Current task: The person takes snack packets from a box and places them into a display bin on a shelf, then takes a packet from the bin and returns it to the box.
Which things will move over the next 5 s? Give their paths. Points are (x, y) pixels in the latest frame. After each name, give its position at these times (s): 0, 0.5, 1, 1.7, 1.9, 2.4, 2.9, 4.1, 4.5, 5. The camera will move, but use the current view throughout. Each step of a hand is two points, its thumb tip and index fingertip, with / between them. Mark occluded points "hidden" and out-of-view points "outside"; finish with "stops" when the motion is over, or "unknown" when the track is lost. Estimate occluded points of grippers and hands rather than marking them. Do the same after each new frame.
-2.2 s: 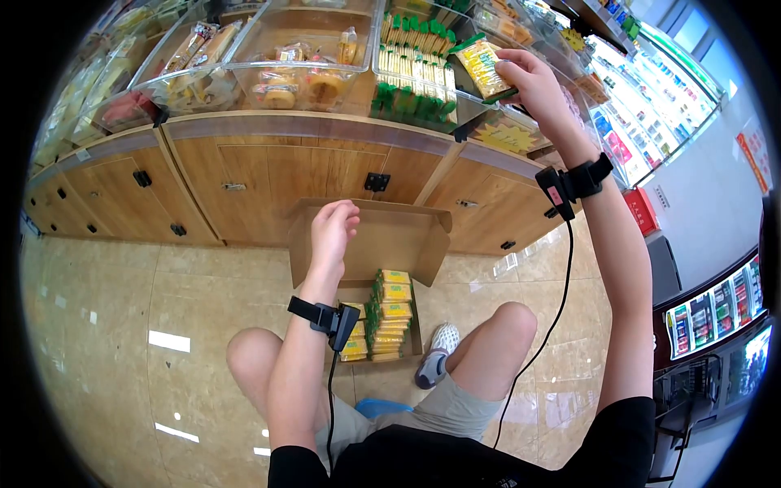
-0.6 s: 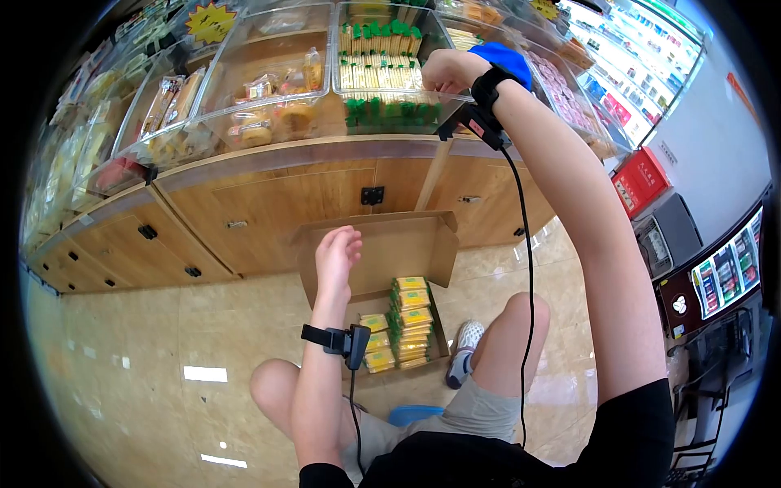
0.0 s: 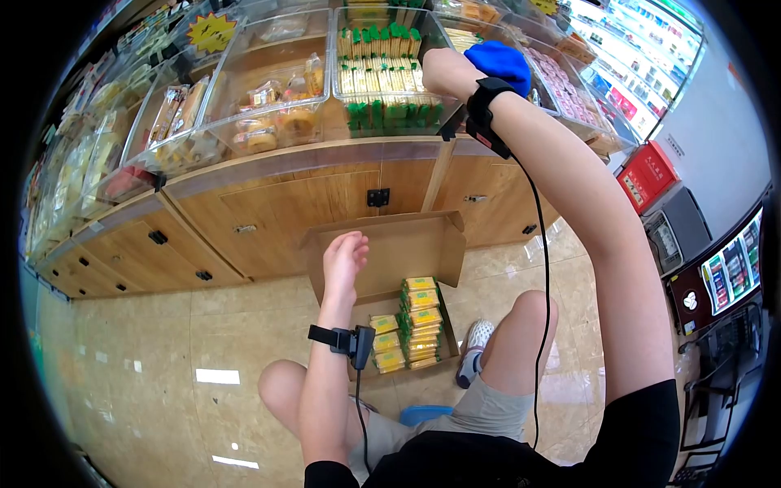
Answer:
left hand: (355, 235)/(360, 234) (358, 237)/(363, 237) (361, 242)/(364, 242) (363, 248)/(365, 247) (362, 252)/(363, 252) (355, 264)/(355, 265) (339, 280)/(340, 284) (371, 317)/(370, 322) (375, 318)/(373, 324) (379, 318)/(377, 321)
right hand: (438, 81)/(437, 80) (438, 45)/(453, 63) (494, 95)/(490, 114) (463, 182)/(465, 197) (455, 189)/(458, 203) (449, 199)/(452, 212) (452, 204)/(455, 216) (445, 222)/(448, 232) stops

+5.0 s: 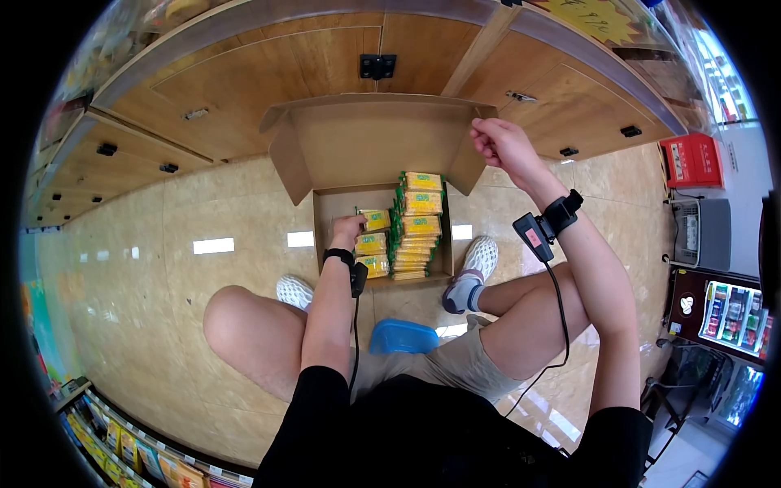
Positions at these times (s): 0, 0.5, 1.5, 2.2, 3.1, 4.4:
yellow and green cracker packet: (375, 220) (370, 216) (403, 180) (420, 183) (504, 135) hidden
left hand: (366, 217)/(363, 220) (354, 212)/(351, 216) (358, 167)/(358, 164) (336, 140)/(338, 133) outside outside
right hand: (477, 122)/(477, 136) (473, 115)/(472, 131) (435, 135)/(432, 138) (416, 166)/(408, 152) (490, 130)/(481, 118) unknown

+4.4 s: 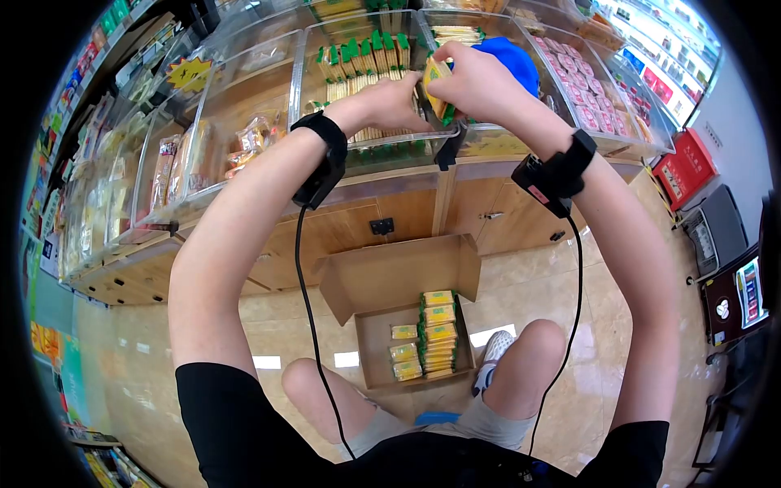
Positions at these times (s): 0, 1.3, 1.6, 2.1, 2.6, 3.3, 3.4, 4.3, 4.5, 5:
yellow and green cracker packet: (437, 89) (425, 107) (425, 109) (418, 105) (425, 111) (425, 110) (424, 110) hidden hidden hidden
left hand: (425, 126)/(415, 79) (419, 100)/(417, 98) (419, 109)/(421, 97) (430, 121)/(420, 100) (412, 89)/(396, 66) (314, 243)/(321, 238) (310, 256)/(316, 251) (307, 272)/(314, 269) stops
right hand: (436, 83)/(444, 60) (440, 119)/(436, 110) (443, 121)/(442, 103) (438, 120)/(431, 101) (440, 125)/(438, 107) (437, 130)/(424, 97) (436, 131)/(423, 98) (339, 147)/(353, 142) (339, 154)/(352, 150) (310, 147)/(329, 142)

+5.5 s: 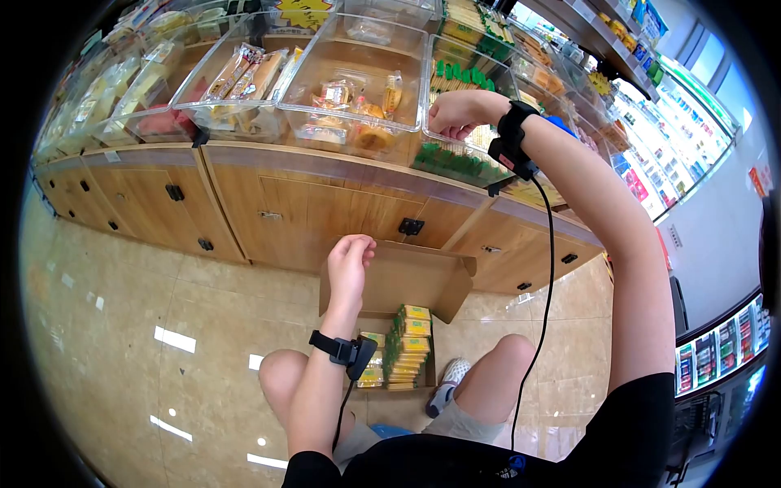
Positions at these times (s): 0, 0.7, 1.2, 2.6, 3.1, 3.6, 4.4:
left hand: (365, 240)/(371, 241) (369, 240)/(375, 242) (375, 243)/(382, 244) (386, 257)/(392, 258) (382, 264)/(386, 267) (373, 284)/(375, 288) (347, 338)/(348, 341)
right hand: (431, 134)/(441, 135) (447, 133)/(460, 137) (457, 135)/(466, 143) (536, 164)/(537, 181) (506, 231)/(505, 244) (475, 261)/(475, 271) (465, 266)/(465, 277)

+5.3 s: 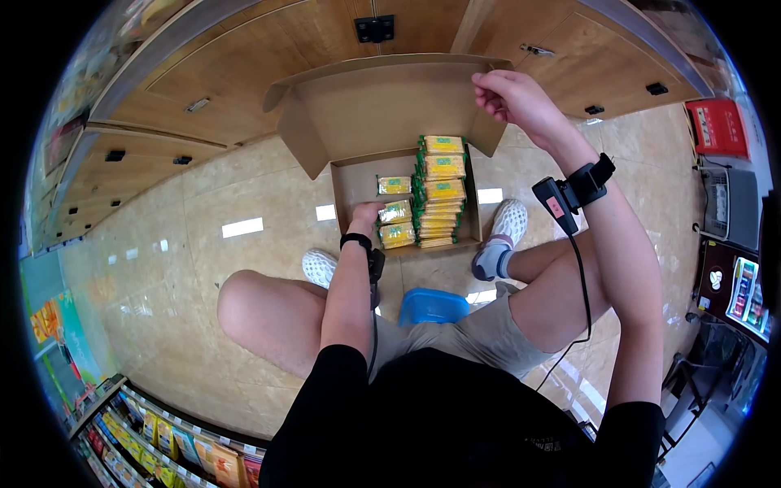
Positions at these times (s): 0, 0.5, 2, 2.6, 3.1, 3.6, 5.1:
yellow and green cracker packet: (395, 211) (396, 210) (404, 157) (379, 173) (381, 120) hidden hidden
left hand: (384, 205)/(383, 204) (385, 206)/(384, 204) (376, 125)/(376, 114) (356, 116)/(363, 107) (289, 100)/(318, 96) (270, 99)/(300, 97) (265, 83)/(297, 77)
right hand: (477, 77)/(481, 95) (486, 79)/(489, 98) (424, 121)/(411, 116) (408, 141)/(399, 133) (433, 80)/(416, 76) unknown

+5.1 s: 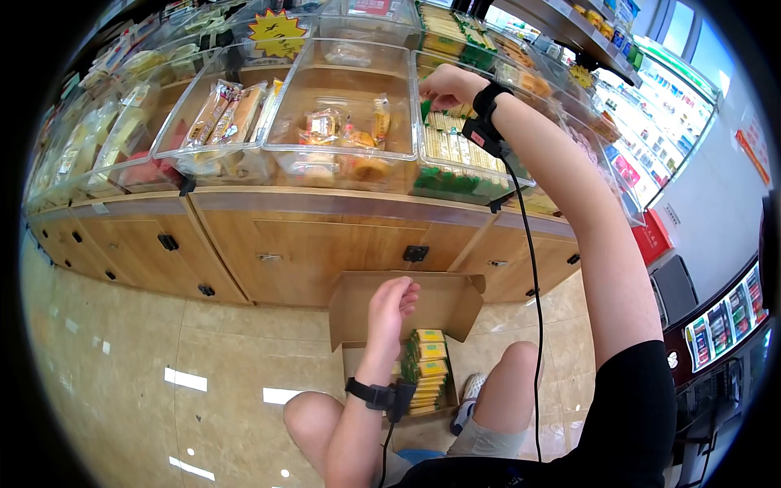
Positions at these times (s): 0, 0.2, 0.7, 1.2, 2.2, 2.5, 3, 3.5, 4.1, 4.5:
left hand: (404, 280)/(411, 281) (404, 281)/(411, 281) (399, 280)/(406, 281) (401, 286)/(408, 288) (397, 300)/(401, 302) (394, 300)/(398, 302) (397, 302)/(400, 305) (393, 309)/(396, 311) (383, 315)/(384, 318) (370, 328)/(372, 333)
right hand: (417, 91)/(424, 99) (420, 104)/(423, 110) (426, 102)/(431, 107) (455, 92)/(457, 105) (528, 201)/(527, 217) (522, 239)/(522, 253) (503, 266)/(503, 276) (492, 274)/(493, 284) (479, 285)/(480, 295) (463, 288)/(463, 298)

